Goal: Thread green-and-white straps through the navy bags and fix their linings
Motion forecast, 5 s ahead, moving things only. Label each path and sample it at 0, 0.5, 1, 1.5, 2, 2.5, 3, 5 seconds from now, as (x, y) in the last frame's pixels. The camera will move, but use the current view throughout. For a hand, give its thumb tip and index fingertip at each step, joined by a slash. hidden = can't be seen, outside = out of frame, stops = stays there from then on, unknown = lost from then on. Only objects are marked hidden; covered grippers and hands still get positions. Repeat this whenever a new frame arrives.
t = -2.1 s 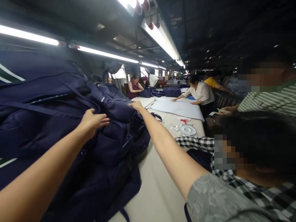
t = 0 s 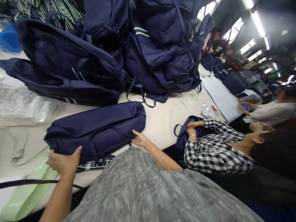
flat navy bag with stripes: (96, 131) (107, 122) (127, 131) (131, 135) (138, 135) (138, 136) (133, 135) (141, 150)
left hand: (83, 144)/(51, 151) (53, 138)/(54, 139) (100, 141)/(95, 140) (119, 121)/(107, 127) (126, 127)/(114, 129) (127, 126)/(119, 124) (133, 130)/(126, 130) (106, 151)/(108, 142)
right hand: (133, 132)/(133, 134) (142, 109)/(142, 109) (155, 113)/(152, 115) (135, 135)/(135, 132) (124, 131)/(126, 126) (129, 127)/(128, 124) (153, 105)/(151, 105) (116, 151)/(107, 145)

